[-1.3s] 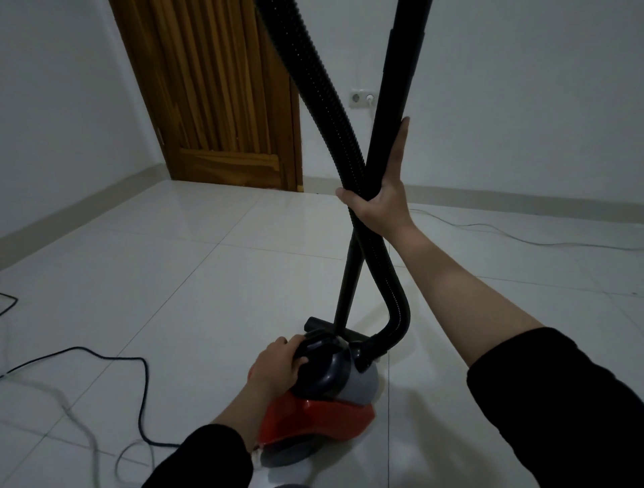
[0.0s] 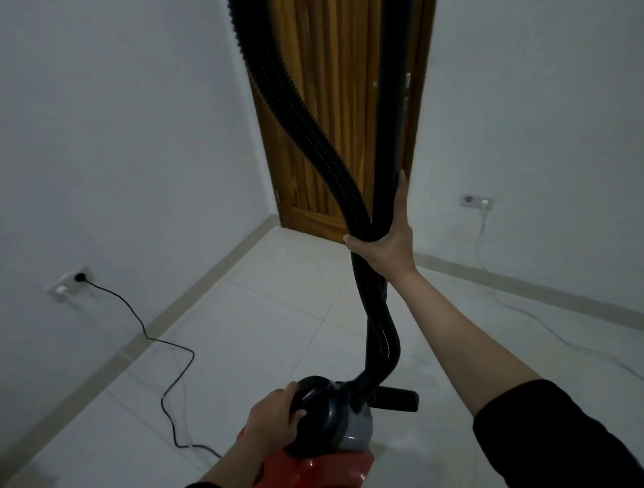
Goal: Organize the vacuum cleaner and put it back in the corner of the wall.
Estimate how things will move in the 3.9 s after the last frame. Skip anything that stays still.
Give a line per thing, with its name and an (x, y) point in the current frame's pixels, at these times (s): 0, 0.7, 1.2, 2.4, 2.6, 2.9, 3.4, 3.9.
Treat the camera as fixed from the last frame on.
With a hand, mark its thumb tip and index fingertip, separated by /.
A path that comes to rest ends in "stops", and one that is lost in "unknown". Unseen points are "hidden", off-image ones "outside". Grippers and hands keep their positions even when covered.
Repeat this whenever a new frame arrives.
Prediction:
red and black vacuum cleaner with hose: (318, 433) (279, 228) (270, 180) (258, 204) (260, 211) (262, 215) stops
left hand: (302, 409)/(298, 387) (266, 236)/(261, 232) (262, 193)/(259, 191) (256, 216)/(253, 213) (256, 223)/(252, 220) (261, 222)/(258, 220) stops
right hand: (349, 237)/(397, 176) (280, 120)/(303, 80) (268, 109)/(281, 83) (255, 161)/(265, 148) (256, 166)/(265, 152) (256, 172)/(265, 156) (254, 174)/(266, 163) (255, 178)/(267, 166)

